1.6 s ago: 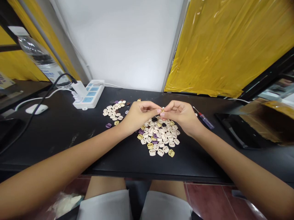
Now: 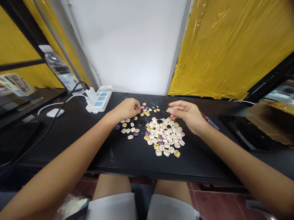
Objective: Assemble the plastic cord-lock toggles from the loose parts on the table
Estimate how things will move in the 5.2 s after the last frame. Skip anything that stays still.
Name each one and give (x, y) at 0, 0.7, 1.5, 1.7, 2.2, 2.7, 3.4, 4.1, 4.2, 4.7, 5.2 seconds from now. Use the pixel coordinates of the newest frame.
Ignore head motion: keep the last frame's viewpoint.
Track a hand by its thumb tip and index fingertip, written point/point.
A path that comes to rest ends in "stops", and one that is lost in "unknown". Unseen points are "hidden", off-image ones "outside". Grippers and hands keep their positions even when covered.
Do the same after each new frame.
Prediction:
small cream toggle insert: (168, 110) (167, 115) (168, 118) (167, 118) (168, 114) (167, 116) hidden hidden hidden hidden hidden
left hand: (138, 112)/(141, 113) (163, 113)/(165, 111) (164, 118)/(166, 115) (164, 119)/(168, 117) (163, 114)/(167, 112) (165, 115)/(166, 114) (166, 113)/(166, 111) (164, 110)/(164, 109) (162, 110)/(164, 110) (167, 119)/(165, 120) (166, 119)/(164, 120)
right hand: (168, 111)/(169, 106) (167, 117)/(167, 108) (167, 120)/(167, 111) (165, 122)/(169, 114) (168, 117)/(173, 109) (167, 118)/(176, 110) (165, 117)/(176, 108) (176, 111)/(178, 106) (184, 109)/(185, 107) (200, 120)/(198, 121) (198, 122)/(199, 123)

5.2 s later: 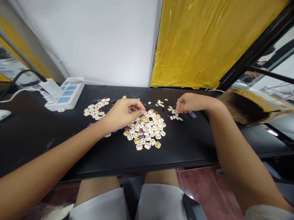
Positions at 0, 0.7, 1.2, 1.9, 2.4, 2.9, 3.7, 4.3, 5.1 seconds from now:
small cream toggle insert: hidden hidden hidden (158, 104) (148, 109) (148, 107) (148, 106) (146, 111) hidden
yellow toggle shell: hidden hidden hidden hidden (144, 111) (145, 109) (145, 107) (144, 111) (151, 114)
left hand: (145, 112)/(144, 114) (127, 94)/(129, 90) (127, 107)/(129, 106) (128, 103)/(131, 103) (144, 110)/(146, 109) (145, 109)/(146, 107) (146, 110)/(146, 105) (147, 113)/(145, 110) (154, 116)/(152, 112)
right hand: (178, 113)/(179, 114) (177, 111)/(178, 111) (168, 109)/(167, 107) (159, 109)/(155, 105) (146, 113)/(149, 110) (147, 111)/(150, 111) (146, 110)/(150, 110) (141, 116)/(149, 115) (150, 119)/(153, 116)

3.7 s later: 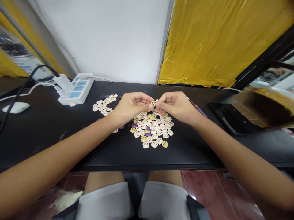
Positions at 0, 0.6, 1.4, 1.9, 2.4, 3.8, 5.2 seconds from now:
yellow toggle shell: (153, 105) (152, 108) (159, 112) hidden hidden hidden hidden
left hand: (154, 107)/(154, 102) (155, 110)/(153, 107) (163, 114)/(161, 109) (155, 108)/(157, 107) (150, 102)/(152, 101) (127, 105)/(128, 105) (151, 107)/(151, 104)
right hand: (154, 107)/(158, 108) (149, 113)/(157, 112) (159, 117)/(161, 114) (185, 111)/(189, 111) (186, 112)/(185, 112) (173, 102)/(174, 104) (153, 109)/(156, 105)

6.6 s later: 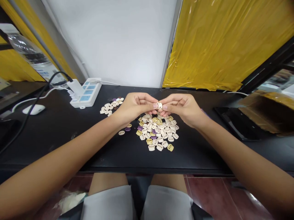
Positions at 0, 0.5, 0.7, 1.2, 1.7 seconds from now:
left hand: (161, 106)/(158, 104) (160, 112)/(159, 109) (158, 112)/(160, 111) (123, 106)/(125, 104) (109, 113)/(110, 114)
right hand: (161, 108)/(159, 104) (181, 89)/(182, 91) (186, 108)/(190, 109) (181, 115)/(190, 116) (172, 106)/(174, 108)

